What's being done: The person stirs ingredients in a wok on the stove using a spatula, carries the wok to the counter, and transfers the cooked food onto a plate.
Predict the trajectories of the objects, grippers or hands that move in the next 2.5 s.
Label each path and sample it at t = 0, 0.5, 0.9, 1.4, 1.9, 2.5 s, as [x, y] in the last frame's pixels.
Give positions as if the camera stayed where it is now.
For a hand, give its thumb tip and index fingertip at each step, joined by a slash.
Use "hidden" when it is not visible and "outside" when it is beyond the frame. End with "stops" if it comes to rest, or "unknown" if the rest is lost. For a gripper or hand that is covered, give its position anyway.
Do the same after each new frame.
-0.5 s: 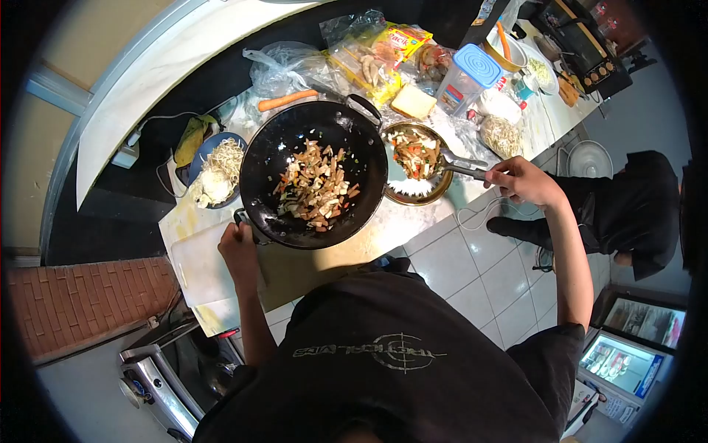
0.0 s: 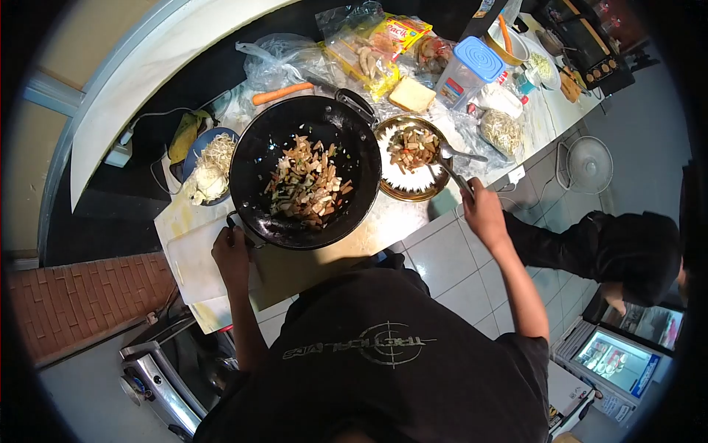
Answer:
black wok with stir-fry: [305, 172] [305, 171] [304, 172] [303, 172] [301, 173] [290, 176]
metal slotted spatula with black handle: [445, 165] [441, 168] [445, 157] [447, 147] [321, 140] [270, 166]
left hand: [236, 224]/[241, 238] [235, 222]/[239, 236] [235, 223]/[238, 237] [234, 222]/[238, 236] [238, 223]/[239, 233] [231, 212]/[230, 216]
right hand: [464, 190]/[471, 188] [456, 210]/[459, 202] [460, 191]/[466, 181] [477, 192]/[479, 174] [383, 156]/[373, 133] [322, 145]/[284, 141]

